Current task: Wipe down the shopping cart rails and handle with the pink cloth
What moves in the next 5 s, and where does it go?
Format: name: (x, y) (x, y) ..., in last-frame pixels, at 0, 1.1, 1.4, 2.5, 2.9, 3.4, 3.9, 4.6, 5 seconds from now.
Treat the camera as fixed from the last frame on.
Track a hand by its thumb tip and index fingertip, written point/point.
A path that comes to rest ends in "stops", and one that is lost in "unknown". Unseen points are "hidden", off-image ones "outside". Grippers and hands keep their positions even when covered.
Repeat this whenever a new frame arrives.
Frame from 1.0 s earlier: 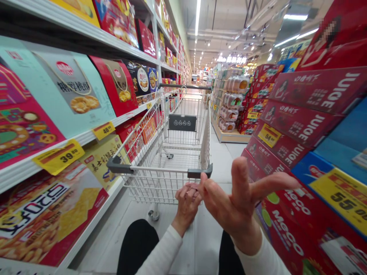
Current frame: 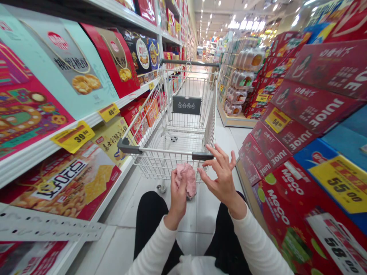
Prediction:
pink cloth: (186, 180) (200, 217) (209, 212) (197, 204) (200, 204) (201, 203) (196, 233) (199, 210) (194, 207)
left hand: (185, 174)/(184, 168) (195, 214)/(182, 189) (193, 210)/(187, 210) (179, 190)/(177, 190) (196, 197)/(198, 193) (186, 196)/(188, 202) unknown
right hand: (201, 168)/(202, 169) (213, 201)/(202, 198) (217, 196)/(207, 197) (210, 191)/(199, 189) (204, 193)/(199, 193) (195, 203)/(197, 195) (197, 234)/(197, 243) (198, 204)/(202, 195) (201, 225)/(194, 219)

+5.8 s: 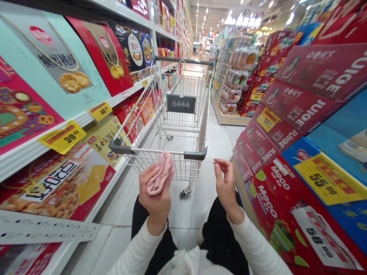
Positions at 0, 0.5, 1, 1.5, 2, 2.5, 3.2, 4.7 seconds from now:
pink cloth: (161, 173) (198, 149) (201, 147) (202, 150) (193, 147) (157, 146) (171, 144) (165, 143)
left hand: (172, 176)/(164, 170) (205, 158)/(202, 146) (210, 156)/(197, 155) (203, 153)/(205, 148) (198, 149)/(193, 146) (164, 150)/(161, 141) (177, 148)/(172, 143) (164, 145)/(165, 143)
right hand: (215, 166)/(215, 163) (204, 124)/(197, 132) (205, 118)/(195, 134) (209, 121)/(197, 138) (199, 122)/(194, 137) (196, 129)/(195, 144) (203, 125)/(201, 142) (198, 135)/(204, 143)

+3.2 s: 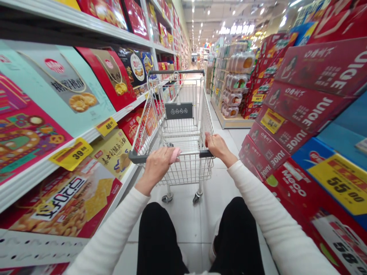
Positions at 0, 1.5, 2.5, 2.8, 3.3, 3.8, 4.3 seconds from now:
pink cloth: (174, 154) (167, 154) (143, 146) (143, 140) (146, 134) (146, 139) (153, 168)
left hand: (180, 158)/(175, 153) (166, 157)/(167, 154) (144, 145)/(144, 141) (145, 142)/(145, 136) (151, 138)/(152, 137) (150, 137)/(153, 137) (157, 171)/(148, 164)
right hand: (204, 133)/(204, 149) (201, 143)/(207, 150) (200, 144)/(205, 152) (200, 143)/(204, 150) (199, 145)/(204, 151) (201, 144)/(208, 151) (202, 146)/(208, 153)

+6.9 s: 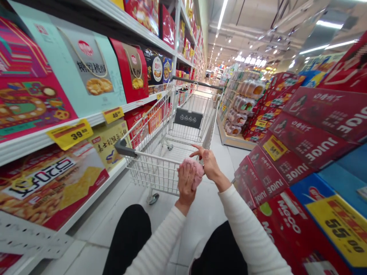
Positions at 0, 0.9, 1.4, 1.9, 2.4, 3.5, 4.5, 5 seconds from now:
pink cloth: (193, 171) (191, 177) (192, 178) (192, 185) (181, 176) (168, 167) (158, 173) (156, 174)
metal shopping cart: (178, 139) (179, 143) (180, 143) (182, 145) (181, 144) (184, 142) stops
left hand: (192, 178)/(191, 169) (193, 188)/(195, 182) (196, 188)/(195, 183) (195, 191)/(196, 187) (183, 186)/(182, 181) (171, 175)/(173, 170) (163, 178)/(164, 173) (159, 180)/(159, 174)
right hand: (205, 151)/(189, 146) (201, 156)/(186, 148) (203, 155)/(188, 150) (204, 155)/(187, 153) (206, 156)/(190, 159) (188, 163)/(194, 167) (189, 166)/(189, 164) (196, 169)/(194, 167)

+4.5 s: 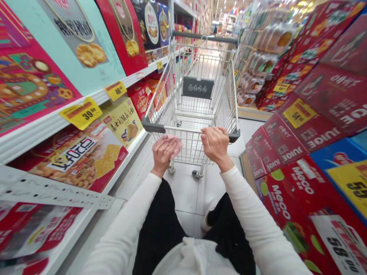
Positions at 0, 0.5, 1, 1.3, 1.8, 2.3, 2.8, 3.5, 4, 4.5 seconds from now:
pink cloth: (170, 144) (167, 145) (165, 152) (155, 150) (159, 153) (149, 155) (162, 157) (180, 155) (186, 155) (181, 155)
left hand: (175, 149)/(176, 145) (171, 151)/(171, 146) (167, 156)/(168, 150) (158, 154)/(150, 146) (169, 157)/(157, 151) (157, 154)/(148, 151) (168, 160)/(161, 153) (181, 160)/(176, 151) (186, 159)/(182, 150) (186, 159)/(180, 151)
right hand: (202, 135)/(200, 134) (210, 137)/(206, 136) (212, 140)/(208, 137) (210, 140)/(206, 138) (205, 142)/(203, 139) (197, 149)/(196, 134) (196, 151)/(195, 135) (236, 150)/(227, 137) (232, 149)/(225, 137) (229, 152)/(222, 138)

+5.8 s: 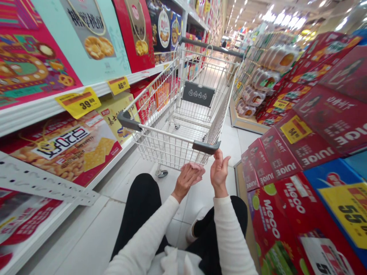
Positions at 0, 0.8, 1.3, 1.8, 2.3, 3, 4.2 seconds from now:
pink cloth: (195, 170) (190, 162) (185, 159) (181, 164) (174, 160) (177, 155) (165, 152)
metal shopping cart: (188, 118) (188, 118) (189, 117) (190, 118) (189, 117) (194, 116) (197, 119)
left hand: (196, 176)/(200, 170) (191, 170)/(194, 164) (188, 168)/(189, 160) (183, 170)/(184, 163) (178, 166)/(178, 159) (180, 163)/(179, 156) (170, 160)/(168, 152)
right hand: (232, 156)/(214, 144) (226, 159)/(217, 146) (215, 162)/(210, 153) (204, 157)/(212, 152) (193, 167)/(192, 155) (204, 170)/(204, 157) (196, 168)/(193, 155)

